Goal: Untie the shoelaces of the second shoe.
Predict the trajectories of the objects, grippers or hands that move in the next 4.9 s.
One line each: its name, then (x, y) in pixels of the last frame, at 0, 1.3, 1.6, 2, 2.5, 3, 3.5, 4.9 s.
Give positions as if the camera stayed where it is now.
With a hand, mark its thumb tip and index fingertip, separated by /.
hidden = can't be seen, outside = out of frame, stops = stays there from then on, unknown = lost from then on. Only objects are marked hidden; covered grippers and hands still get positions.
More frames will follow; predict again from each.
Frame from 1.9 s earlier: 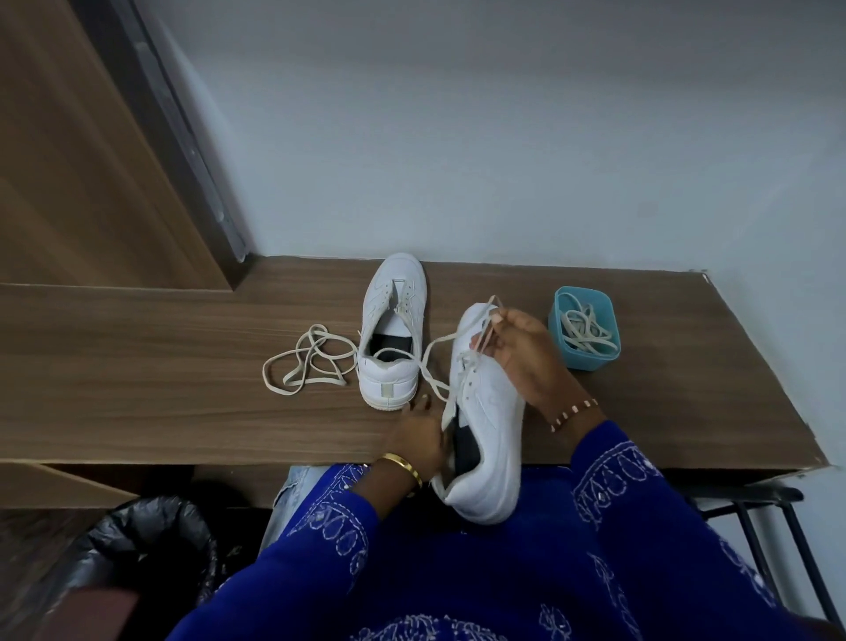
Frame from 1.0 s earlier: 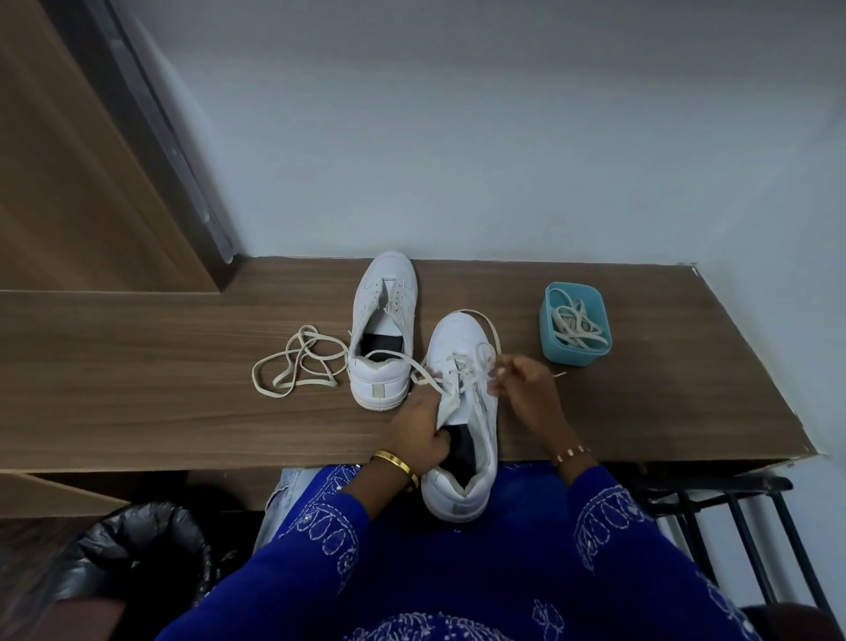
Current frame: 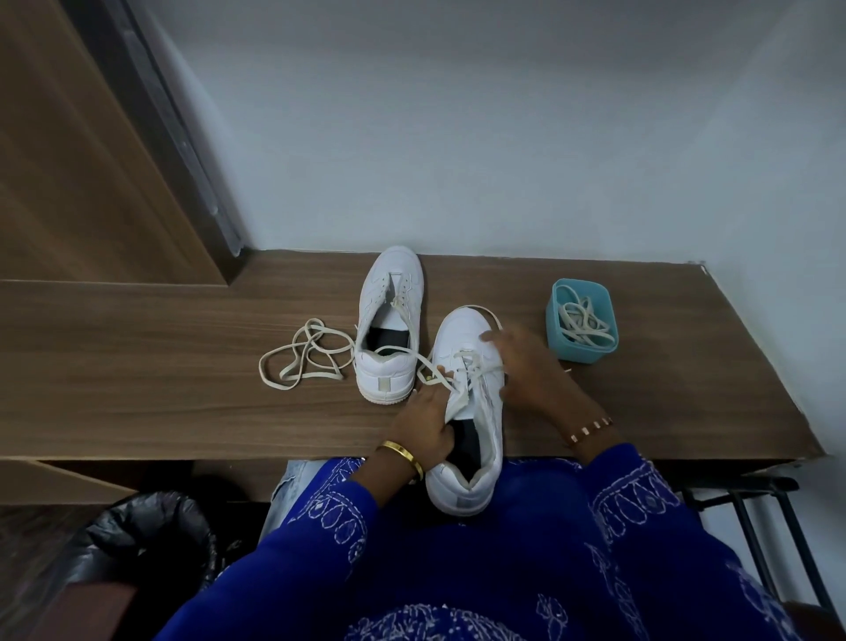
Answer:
off-white shoelace: (471, 365) (462, 372) (466, 374) (506, 354) (480, 366) (480, 366) (477, 357) (476, 365)
left hand: (445, 422)/(448, 381) (443, 425)/(448, 398) (441, 423)/(448, 377) (443, 424)/(447, 376) (458, 394)/(447, 395) (435, 392)/(445, 376) (461, 343)/(462, 339) (440, 360)/(445, 367)
right hand: (499, 382)/(483, 342) (478, 418)/(478, 406) (470, 377)/(472, 384) (557, 329)/(549, 343) (471, 393)/(481, 385) (512, 406)/(498, 391) (488, 352)/(482, 348) (505, 358)/(498, 359)

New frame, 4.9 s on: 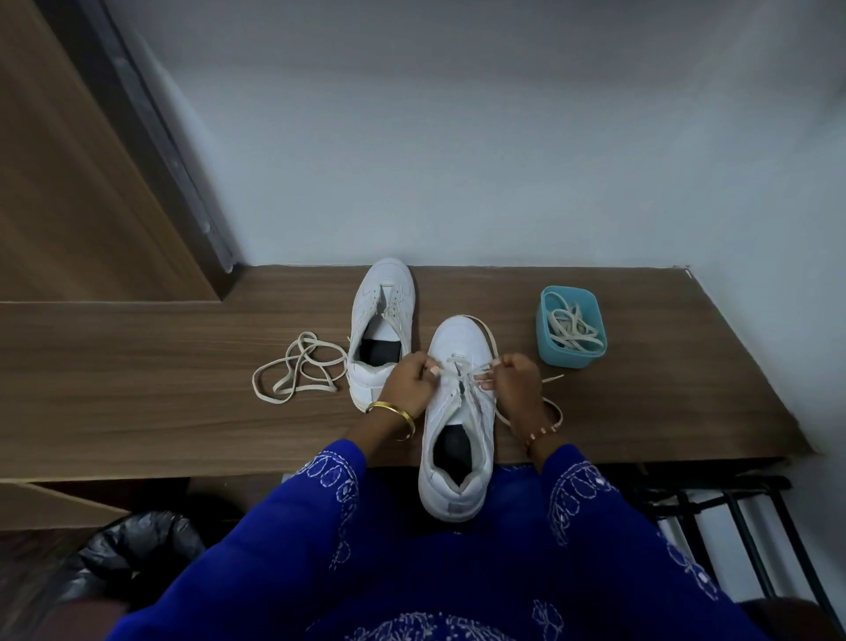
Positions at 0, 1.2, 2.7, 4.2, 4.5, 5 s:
left hand: (431, 369)/(436, 376) (447, 381)/(439, 384) (436, 367)/(438, 372) (397, 333)/(406, 341) (417, 357)/(420, 338) (427, 394)/(429, 397)
right hand: (496, 365)/(489, 367) (468, 372)/(470, 381) (492, 360)/(484, 351) (475, 377)/(473, 382) (490, 383)/(489, 383) (465, 408)/(476, 406)

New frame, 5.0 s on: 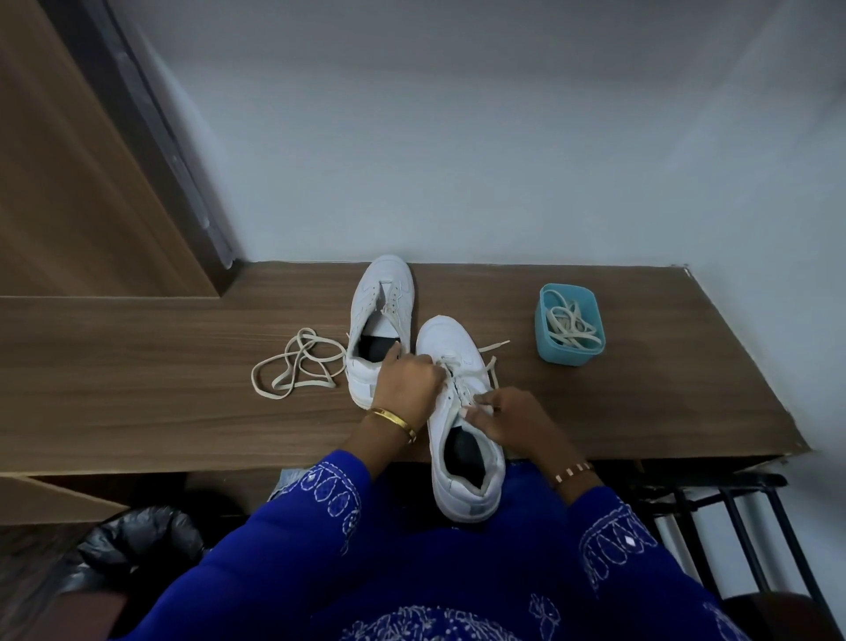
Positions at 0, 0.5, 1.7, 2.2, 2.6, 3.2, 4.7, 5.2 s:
off-white shoelace: (460, 374) (457, 372) (456, 373) (460, 374) (430, 387) (465, 373) stops
left hand: (426, 390)/(428, 393) (401, 334)/(407, 330) (406, 358)/(404, 319) (432, 360)/(431, 355) (350, 278)/(361, 290) (409, 384)/(419, 389) (428, 385)/(426, 382) (427, 389)/(423, 387)
right hand: (463, 404)/(474, 403) (455, 410)/(474, 409) (459, 410)/(478, 423) (476, 399)/(484, 425) (489, 394)/(496, 409) (487, 410)/(501, 427) (479, 410)/(485, 405) (484, 398)/(483, 370)

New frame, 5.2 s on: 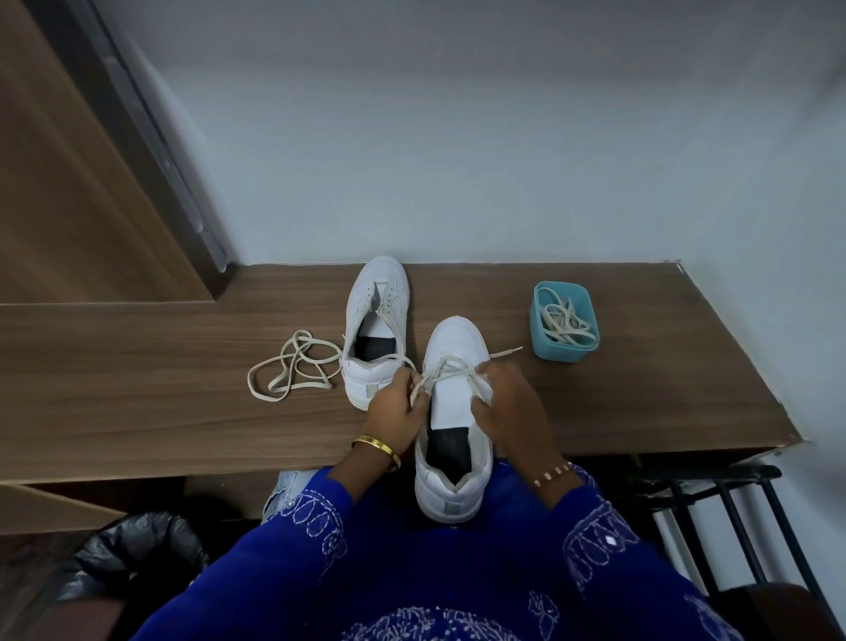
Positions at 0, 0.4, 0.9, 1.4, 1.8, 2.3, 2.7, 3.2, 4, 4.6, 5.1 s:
off-white shoelace: (455, 370) (444, 369) (496, 357) (443, 378) (491, 372) (458, 369) (458, 369) (444, 370) (443, 366) stops
left hand: (423, 388)/(419, 386) (431, 387)/(429, 365) (429, 389)/(428, 374) (433, 391)/(429, 378) (428, 392)/(428, 374) (424, 387)/(427, 389) (421, 397)/(427, 395) (430, 397)/(431, 374) (431, 403)/(432, 369) (433, 404)/(434, 368) (439, 406)/(436, 382)
right hand: (480, 395)/(478, 368) (453, 373)/(459, 382) (604, 305)/(596, 320) (442, 387)/(447, 395) (547, 352)/(550, 369) (490, 409)/(495, 417) (480, 411)/(476, 403) (454, 362)/(455, 363) (453, 367)/(458, 369) (457, 361)/(453, 375) (466, 357)/(457, 363)

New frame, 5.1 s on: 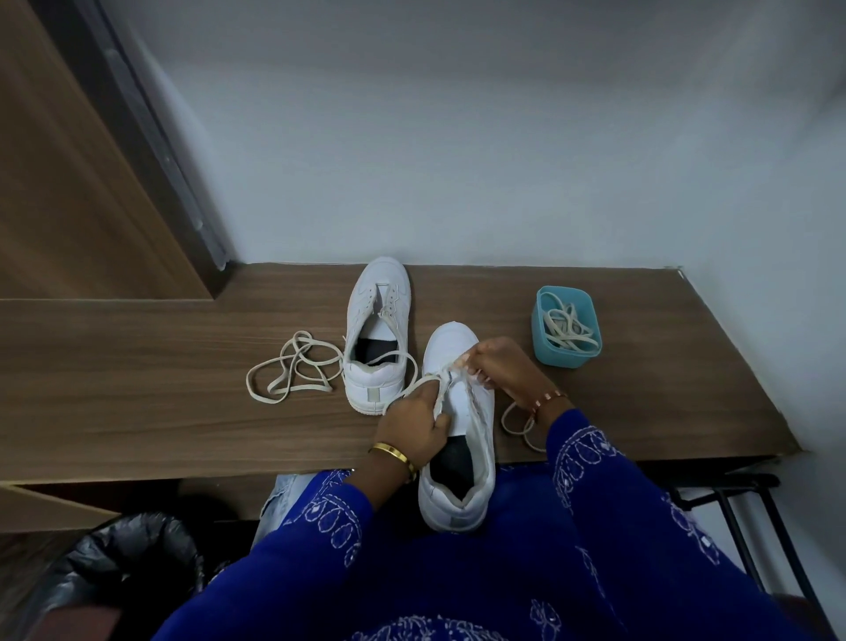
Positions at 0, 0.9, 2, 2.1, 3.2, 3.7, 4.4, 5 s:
off-white shoelace: (452, 369) (477, 386) (449, 366) (441, 368) (429, 375) (448, 376) (427, 345) (421, 364)
left hand: (442, 412)/(438, 386) (453, 367)/(459, 362) (433, 342)/(435, 346) (422, 349)/(427, 354) (405, 325)/(406, 299) (431, 354)/(440, 353) (451, 375)/(465, 362) (380, 283)/(390, 281)
right hand: (469, 362)/(460, 368) (492, 410)/(497, 418) (498, 411)/(505, 420) (497, 412)/(501, 422) (495, 407)/(494, 419) (495, 408)/(498, 420) (496, 407)/(492, 422) (496, 411)/(500, 424)

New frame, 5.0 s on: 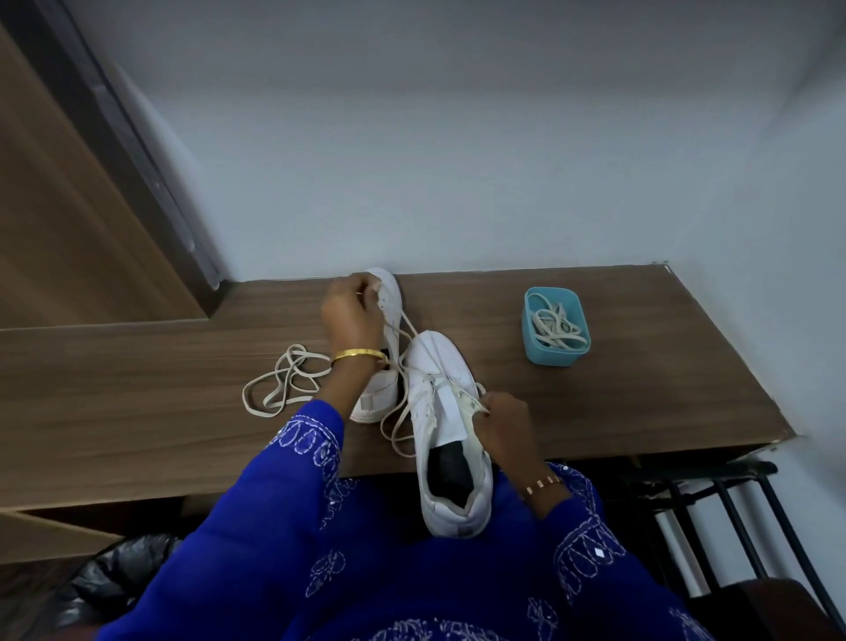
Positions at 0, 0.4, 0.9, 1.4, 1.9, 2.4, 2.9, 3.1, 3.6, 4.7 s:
off-white shoelace: (410, 369) (402, 335) (425, 379) (406, 367) (407, 362) (407, 362) (414, 366) (411, 365) (409, 367) (435, 360)
left hand: (366, 293)/(376, 290) (442, 375)/(458, 351) (421, 345)/(427, 350) (386, 321)/(389, 320) (447, 401)/(431, 384) (412, 405)/(421, 383) (425, 425)/(423, 399) (441, 425)/(423, 388) (449, 436)/(430, 384) (445, 442)/(431, 374)
right hand: (487, 411)/(490, 424) (486, 412)/(489, 422) (486, 412)/(492, 422) (486, 414)/(490, 424) (468, 409)/(475, 419) (490, 413)/(480, 415) (464, 367)/(468, 385) (453, 365)/(463, 373) (457, 357)/(456, 370) (490, 303)/(497, 296)

